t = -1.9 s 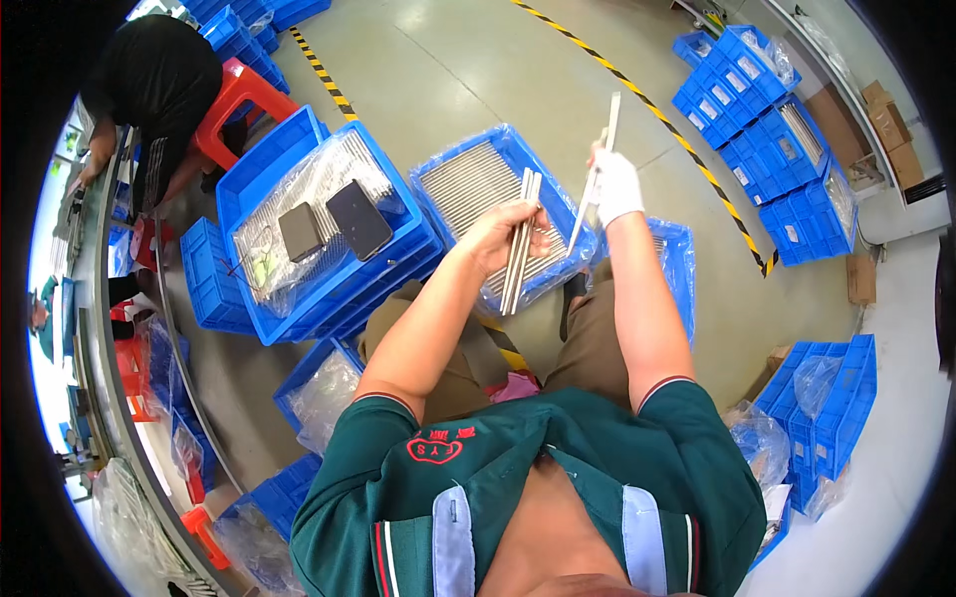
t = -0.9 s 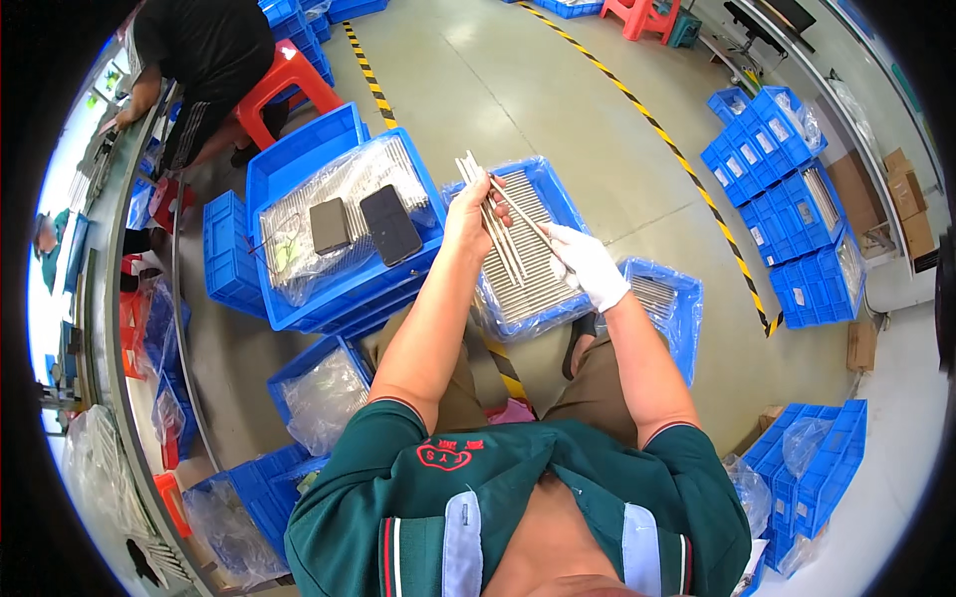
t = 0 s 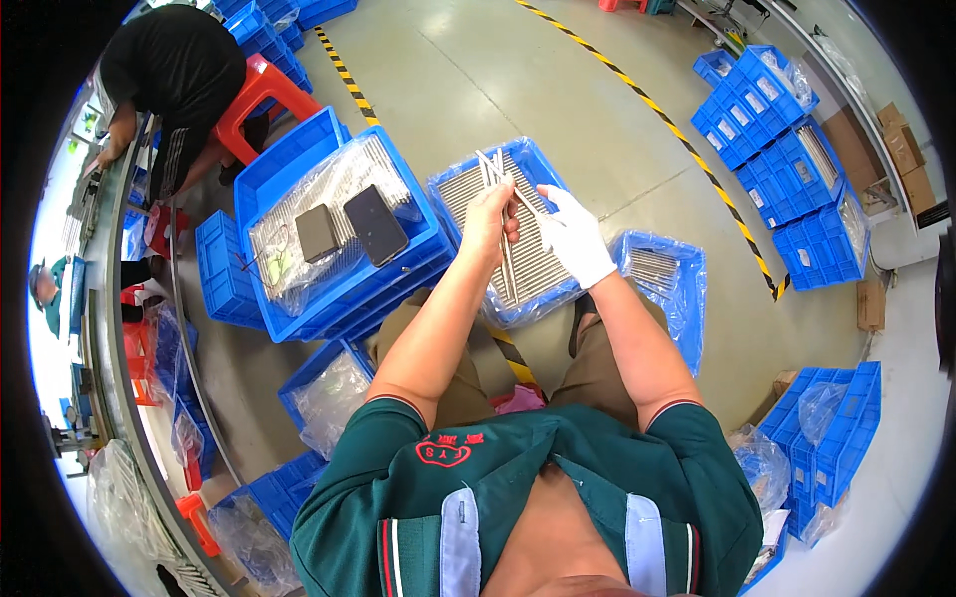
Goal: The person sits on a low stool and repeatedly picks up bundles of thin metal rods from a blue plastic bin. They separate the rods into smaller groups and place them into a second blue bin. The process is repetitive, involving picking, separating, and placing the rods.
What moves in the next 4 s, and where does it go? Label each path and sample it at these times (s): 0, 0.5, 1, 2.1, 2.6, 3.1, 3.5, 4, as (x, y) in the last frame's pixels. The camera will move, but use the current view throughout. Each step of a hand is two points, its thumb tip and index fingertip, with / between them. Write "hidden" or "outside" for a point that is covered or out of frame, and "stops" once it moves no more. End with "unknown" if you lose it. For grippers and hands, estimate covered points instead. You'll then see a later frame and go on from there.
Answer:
bundle of thin metal rods: (502, 224) (522, 234) (526, 250) (517, 211) (549, 194) (560, 277) (547, 273) hidden
left hand: (510, 183)/(514, 196) (532, 198)/(539, 208) (558, 226)/(553, 240) (515, 176)/(532, 189) (530, 182)/(536, 194) (470, 181)/(483, 193) (476, 186)/(490, 201) (490, 194)/(502, 212)
right hand: (542, 219)/(541, 189) (543, 201)/(536, 189) (539, 186)/(548, 197) (541, 213)/(522, 232) (557, 237)/(563, 243) (587, 278)/(588, 266) (572, 279)/(576, 261) (552, 285)/(554, 274)

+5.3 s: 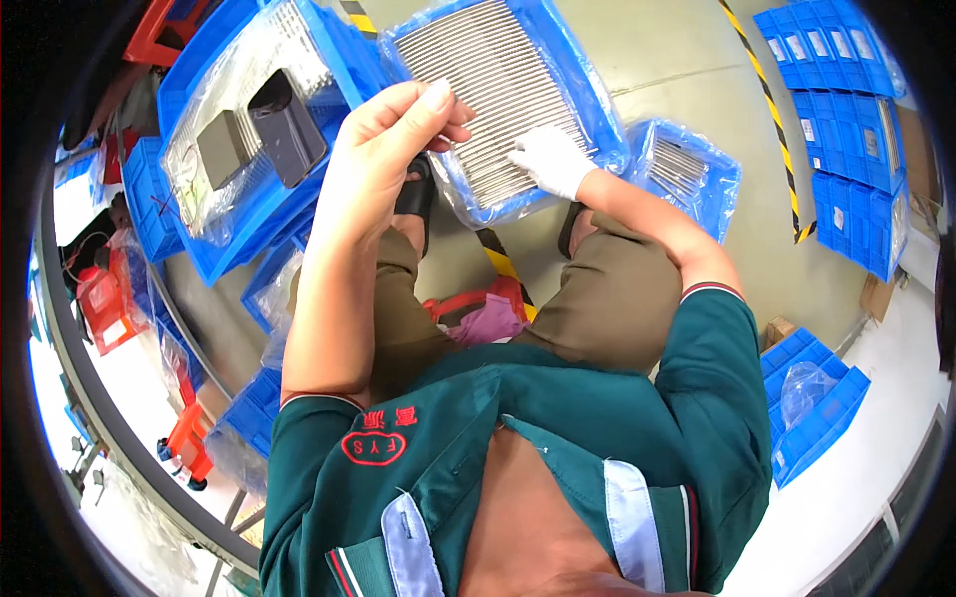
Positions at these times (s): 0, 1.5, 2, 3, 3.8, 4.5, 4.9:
bundle of thin metal rods: hidden (663, 172) (660, 172) (650, 192) (677, 190) (698, 187) (646, 44)
left hand: (438, 93)/(459, 118) (491, 119)/(497, 143) (512, 113)/(511, 136) (497, 123)/(498, 142) (460, 79)/(468, 100) (430, 36)/(452, 65) (370, 12)/(405, 34)
right hand: (527, 166)/(521, 158) (676, 197)/(680, 189) (676, 185)/(677, 177) (665, 212)/(664, 208) (682, 223)/(680, 221) (691, 212)/(687, 221) (627, 110)/(625, 124)

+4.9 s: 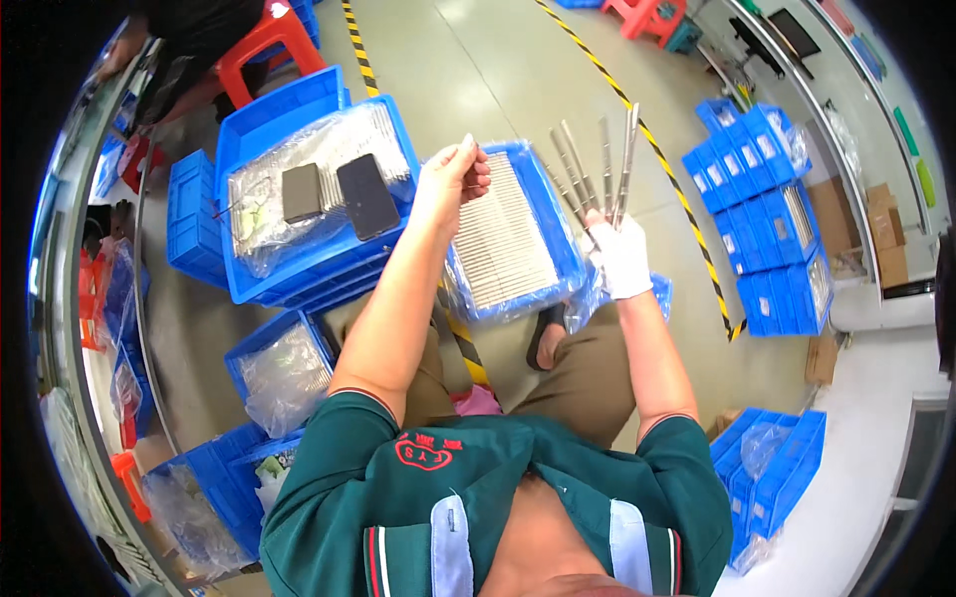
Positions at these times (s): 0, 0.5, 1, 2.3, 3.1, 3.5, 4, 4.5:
bundle of thin metal rods: (600, 179) (545, 172) (549, 161) (611, 163) (519, 181) (524, 178) (549, 171) (582, 183)
left hand: (470, 140)/(480, 160) (473, 148)/(487, 164) (528, 188)/(534, 198) (542, 210)/(548, 233) (458, 140)/(477, 152) (472, 148)/(488, 159) (535, 199)/(539, 214) (558, 239)/(557, 254)
right hand: (590, 217)/(588, 226) (540, 213)/(543, 219) (546, 204)/(549, 204) (576, 183)/(573, 191) (533, 219)/(532, 222) (535, 217)/(533, 219) (542, 204)/(542, 207) (562, 183)/(563, 190)

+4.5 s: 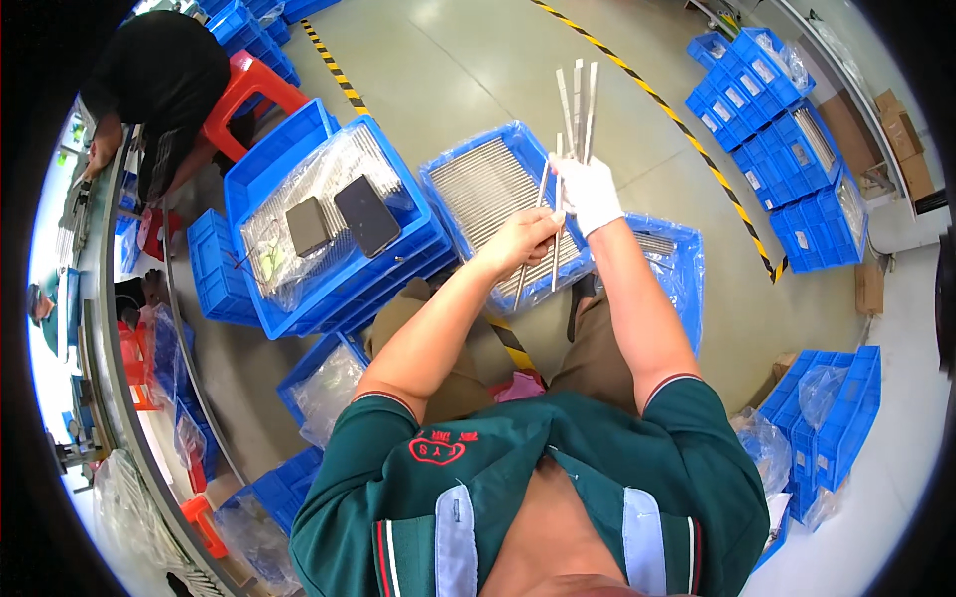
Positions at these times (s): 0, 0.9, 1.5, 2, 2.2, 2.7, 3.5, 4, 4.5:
bundle of thin metal rods: (569, 152) (529, 169) (500, 175) (500, 171) (507, 175) (514, 173) (548, 179) (528, 220) (483, 197)
left hand: (557, 214)/(560, 230) (530, 203)/(543, 220) (437, 140)/(458, 149) (479, 154)/(493, 165) (497, 163)/(509, 174) (514, 174)/(520, 187) (560, 217)/(555, 232) (524, 182)/(536, 205) (473, 157)/(488, 165)
right hand: (551, 157)/(555, 164) (525, 177)/(528, 192) (536, 201)/(538, 209) (530, 193)/(536, 199) (532, 188)/(541, 191) (528, 189)/(530, 189) (547, 159)/(547, 164) (540, 174)/(540, 183) (545, 177)/(542, 185)

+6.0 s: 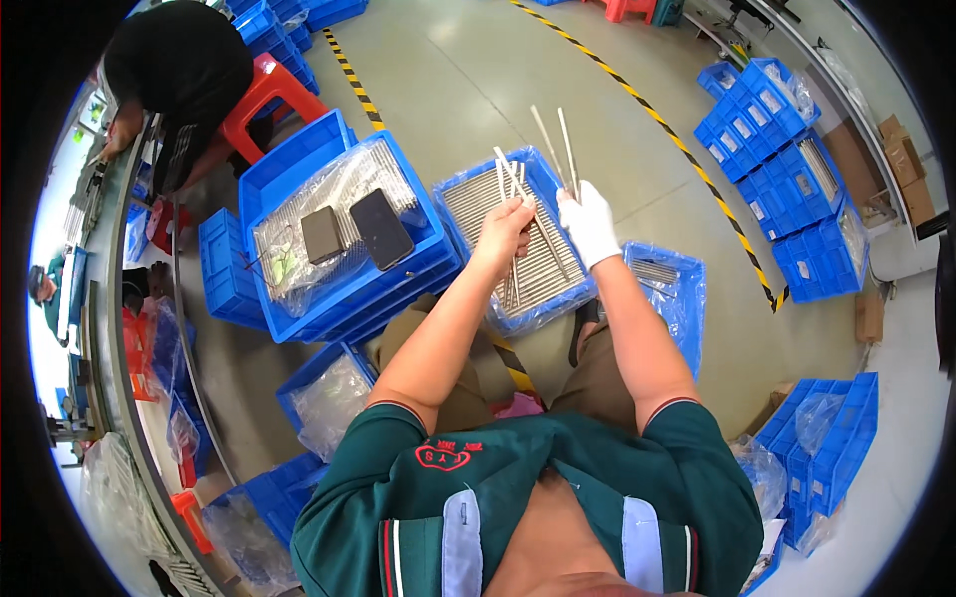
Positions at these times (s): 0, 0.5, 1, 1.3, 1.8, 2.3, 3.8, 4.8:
bundle of thin metal rods: (515, 224) (548, 276) (532, 260) (503, 226) (480, 213) (515, 231) (521, 242) (500, 220)
left hand: (532, 203)/(529, 218) (576, 250)/(568, 271) (544, 217)/(548, 239) (509, 189)/(517, 205) (467, 167)/(485, 177) (537, 204)/(542, 214) (523, 200)/(536, 213) (496, 177)/(511, 189)
right hand: (553, 192)/(558, 199) (622, 161)/(617, 174) (534, 202)/(540, 215) (559, 197)/(554, 210) (548, 227)/(545, 230) (545, 215)/(544, 196) (538, 201)/(538, 212) (539, 222)/(528, 203)

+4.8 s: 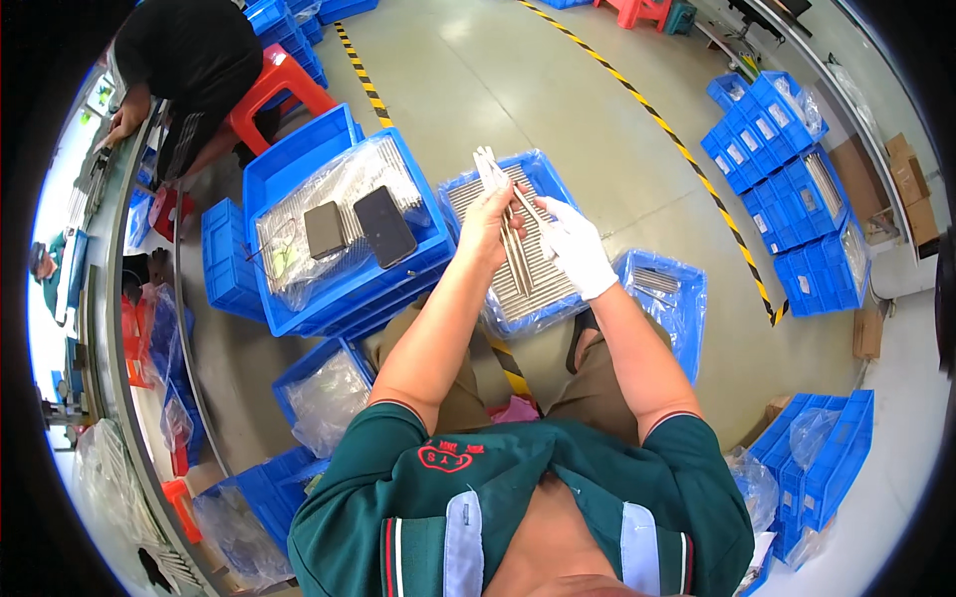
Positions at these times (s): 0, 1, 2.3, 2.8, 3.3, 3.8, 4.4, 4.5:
bundle of thin metal rods: (506, 222) (519, 239) (526, 221) (553, 215) (528, 279) (519, 278) hidden hidden
left hand: (504, 180)/(519, 192) (536, 208)/(537, 218) (533, 193)/(542, 208) (504, 181)/(512, 194) (480, 202)/(495, 215) (486, 203)/(499, 218) (487, 208)/(498, 229) (486, 208)/(497, 229)
right hand: (545, 227)/(535, 207) (555, 193)/(551, 201) (542, 228)/(532, 238) (572, 254)/(583, 242) (555, 284)/(559, 268) (536, 271)/(537, 256) (527, 261)/(529, 259) (526, 263)/(528, 259)

